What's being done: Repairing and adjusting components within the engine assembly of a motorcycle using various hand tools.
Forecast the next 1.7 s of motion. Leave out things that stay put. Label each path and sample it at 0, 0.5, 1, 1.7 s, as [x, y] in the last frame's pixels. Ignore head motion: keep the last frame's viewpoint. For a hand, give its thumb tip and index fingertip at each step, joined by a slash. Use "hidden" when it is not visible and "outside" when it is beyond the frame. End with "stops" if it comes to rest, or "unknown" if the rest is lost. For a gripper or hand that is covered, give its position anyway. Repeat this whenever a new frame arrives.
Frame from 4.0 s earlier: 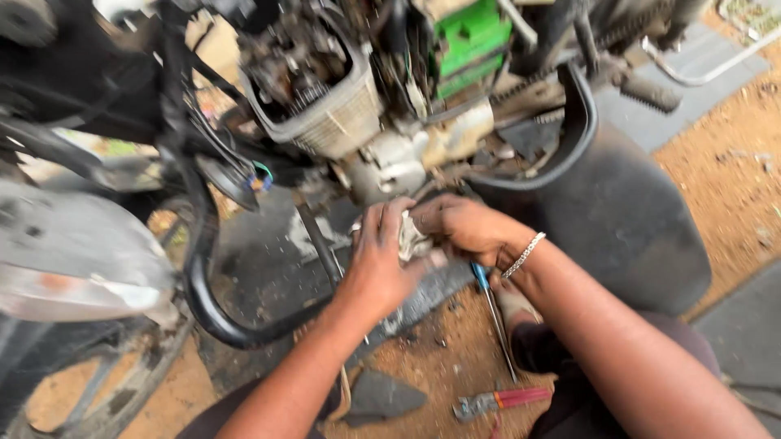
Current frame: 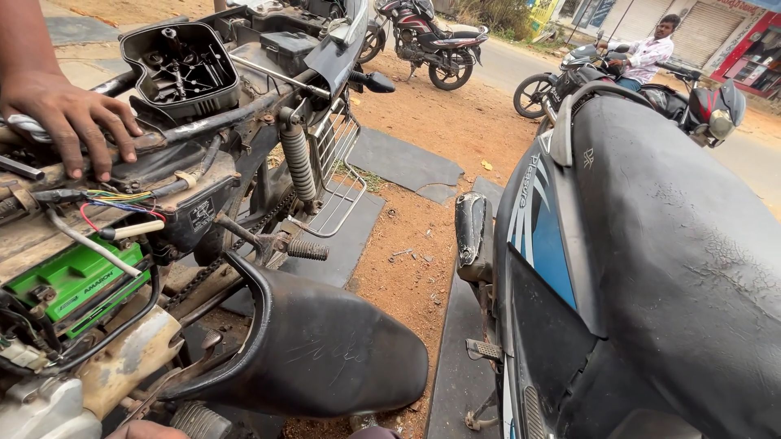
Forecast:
left hand: [131, 116]/[146, 115] [129, 107]/[145, 110] [124, 124]/[139, 129] outside

